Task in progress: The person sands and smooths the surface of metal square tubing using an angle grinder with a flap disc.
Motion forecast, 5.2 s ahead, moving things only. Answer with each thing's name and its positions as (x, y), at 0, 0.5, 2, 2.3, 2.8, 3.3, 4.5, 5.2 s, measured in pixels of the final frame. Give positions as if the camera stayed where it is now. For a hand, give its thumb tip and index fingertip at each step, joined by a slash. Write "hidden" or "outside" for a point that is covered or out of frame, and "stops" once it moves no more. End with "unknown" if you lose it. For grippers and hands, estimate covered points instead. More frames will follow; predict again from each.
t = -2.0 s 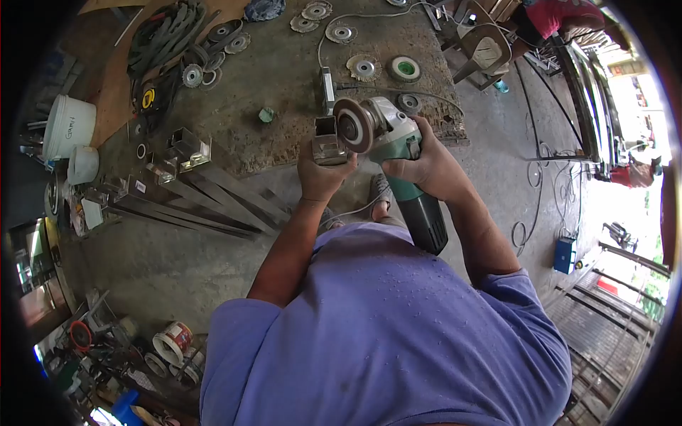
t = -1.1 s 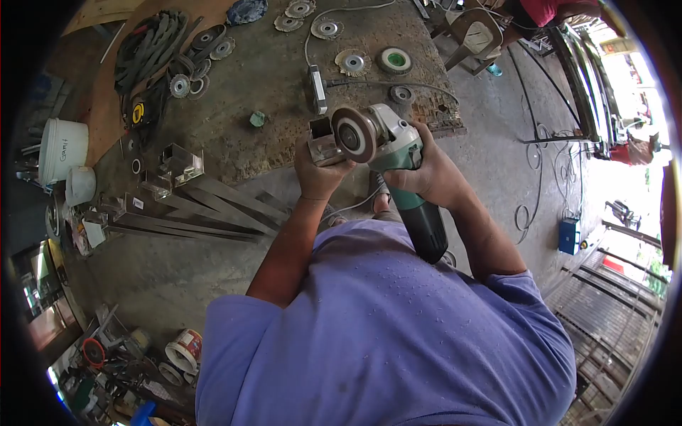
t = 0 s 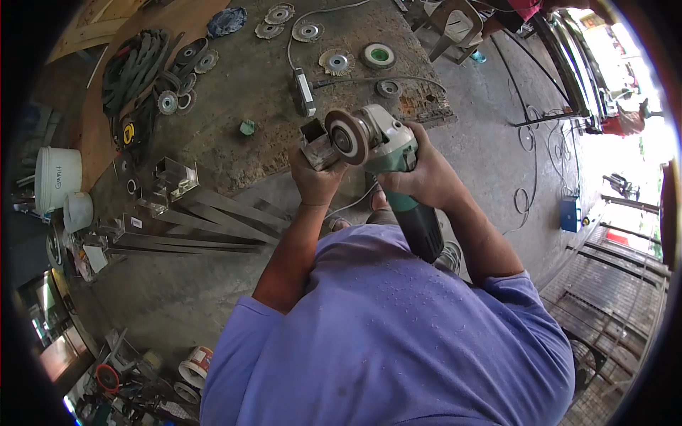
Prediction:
green angle grinder: (403, 190) (403, 168) (430, 180) (429, 185) (399, 156) (398, 151) (402, 179) (417, 159)
worn flap disc: (345, 136) (335, 125) (381, 126) (375, 135) (328, 109) (328, 113) (341, 127) (370, 99)
metal lock nut: (341, 138) (331, 127) (376, 128) (371, 137) (324, 112) (324, 115) (337, 129) (365, 100)
right hand: (382, 177)/(400, 126) (380, 161)/(395, 102) (414, 171)/(426, 120) (414, 179)/(424, 123) (375, 142)/(380, 93) (375, 146)/(379, 90) (381, 167)/(393, 118) (402, 146)/(413, 99)

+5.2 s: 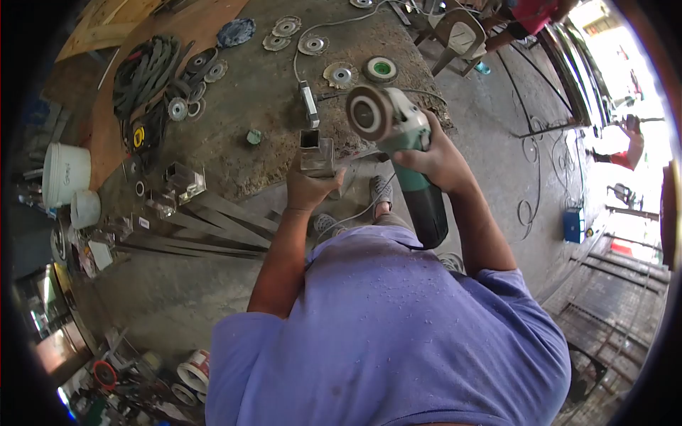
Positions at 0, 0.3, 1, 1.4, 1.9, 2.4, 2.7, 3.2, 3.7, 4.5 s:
green angle grinder: (412, 170) (434, 173) (440, 159) (418, 121) (361, 105) (361, 121) (371, 115) (372, 104) (403, 78) (422, 281)
square metal tube: (317, 157) (306, 159) (306, 148) (296, 154) stops
worn flap disc: (368, 113) (409, 110) (426, 86) (425, 39) (333, 46) (305, 90) (314, 80) (324, 66) (392, 35) (459, 227)
metal lock nut: (363, 114) (408, 110) (426, 86) (425, 37) (329, 46) (302, 91) (310, 82) (320, 67) (391, 35) (459, 226)
power cord with plug: (324, 97) (324, 97) hidden hidden hidden (317, 99) (317, 102) hidden hidden (346, 95)
white power strip: (309, 104) (309, 104) (309, 104) (309, 104) (309, 104) (309, 104) (308, 101) (291, 99) stops
left hand: (343, 172)/(323, 149) (321, 180)/(303, 158) (325, 171)/(312, 150) (393, 215)/(369, 171) (389, 127)/(366, 103) (399, 136)/(356, 123) (407, 128)/(369, 121) (404, 116)/(371, 111) (421, 111)/(388, 96) (440, 246)/(457, 248)
right hand: (397, 157)/(410, 113) (428, 158)/(429, 118) (446, 141)/(430, 109) (434, 95)/(407, 88) (370, 87)/(348, 67) (320, 106)/(316, 98) (317, 108)/(314, 102) (340, 99)/(328, 74) (427, 84)/(397, 86) (450, 318)/(449, 290)

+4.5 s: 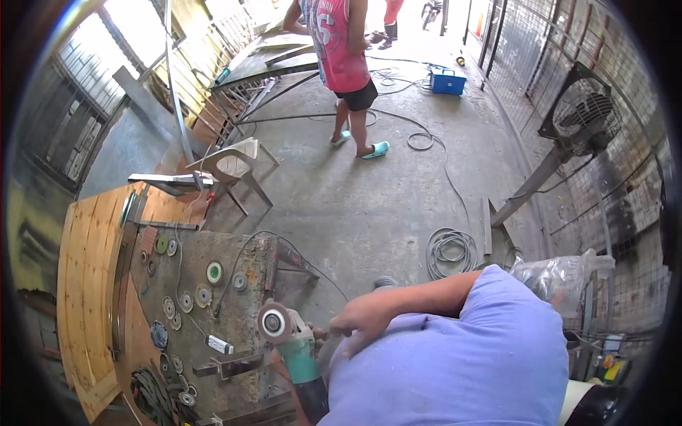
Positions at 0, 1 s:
green angle grinder: (300, 364) (424, 347)
worn flap disc: (274, 322) (413, 298)
metal lock nut: (273, 322) (414, 297)
left hand: (275, 344)/(299, 322) (409, 333)/(409, 304)
right hand: (349, 356)/(340, 337) (476, 258)/(459, 238)

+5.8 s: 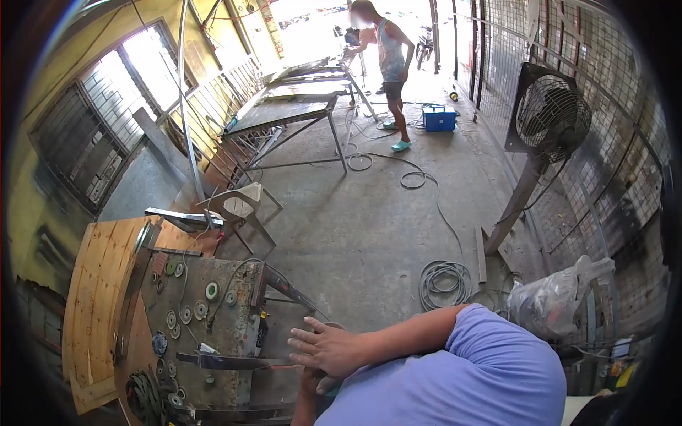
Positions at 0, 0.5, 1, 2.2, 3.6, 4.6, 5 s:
green angle grinder: hidden hidden (336, 371) (353, 360) (396, 319) (270, 416) (235, 389)
worn flap disc: (332, 330) (334, 332) (337, 334) (356, 321) hidden hidden (188, 312)
right hand: (323, 391)/(293, 354) (313, 377)/(297, 339) (340, 346)/(312, 334) (355, 334)/(350, 317) (473, 275)/(472, 287) (239, 314)/(252, 314) (183, 314)/(187, 310)

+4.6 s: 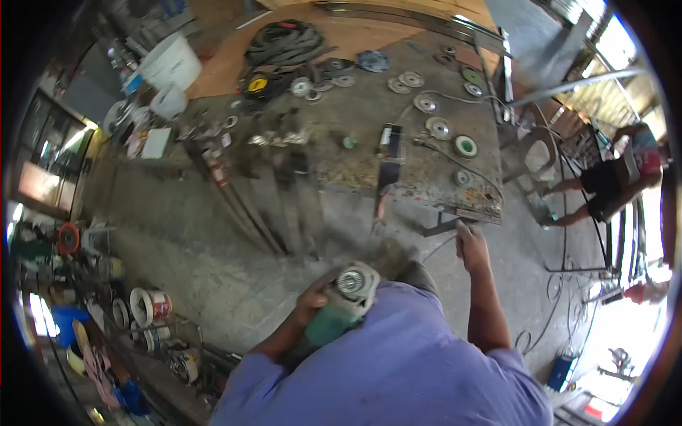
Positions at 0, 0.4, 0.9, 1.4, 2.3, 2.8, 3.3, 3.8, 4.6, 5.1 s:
green angle grinder: (335, 317) (368, 257) (395, 250) (409, 243) (417, 236) (382, 264) (342, 316) (371, 318) (445, 287) (417, 280)
brown flap disc: (313, 96) (313, 96) (313, 96) (313, 96) (404, 87) (396, 198) (364, 271) (383, 269) (455, 259) (445, 252)
left hand: (324, 297)/(365, 273) (342, 249)/(367, 225) (377, 244)/(369, 229) (388, 239)/(373, 229) (399, 225)/(376, 214) (383, 227)/(370, 208) (342, 290)/(352, 260) (376, 287)/(385, 253) (476, 265)/(466, 248) unknown
right hand: (460, 221)/(459, 239) (437, 112)/(441, 116) (373, 89)/(372, 89) (336, 102)/(330, 102) (406, 98)/(402, 79) (419, 230)/(384, 172) (399, 236)/(396, 207) (419, 306)/(401, 296) (509, 278)/(509, 262) (475, 280)/(481, 267)

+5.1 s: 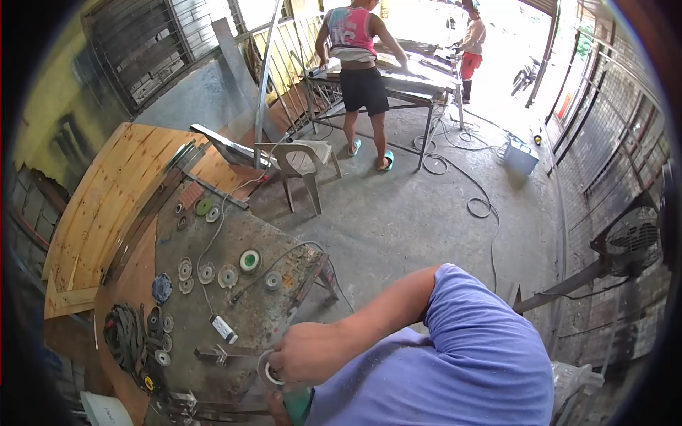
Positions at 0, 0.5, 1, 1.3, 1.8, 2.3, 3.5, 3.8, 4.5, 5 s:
green angle grinder: (308, 396) (291, 415) outside outside (235, 317) (238, 342) (261, 334) (252, 348) (225, 408) (229, 421)
brown flap disc: (287, 373) (258, 396) (227, 419) (224, 380) (227, 309) (196, 314) (208, 297) (201, 321) (176, 416) outside
metal lock nut: hidden hidden (273, 394) (261, 380) (238, 347) (209, 296) (219, 283) (211, 311) hidden hidden
power cord with plug: (237, 299) (237, 299) (237, 299) (237, 299) (237, 299) (237, 299) (237, 299) (237, 299) (227, 297) (211, 321)
right hand: (298, 385)/(293, 372) (285, 422)/(270, 405) (252, 411)/(226, 395) (256, 417)/(241, 410) (230, 288)/(226, 272) (256, 316)/(232, 303) (265, 307)/(238, 312) (246, 342)/(232, 330) (233, 299)/(229, 296) (211, 320)/(212, 321)

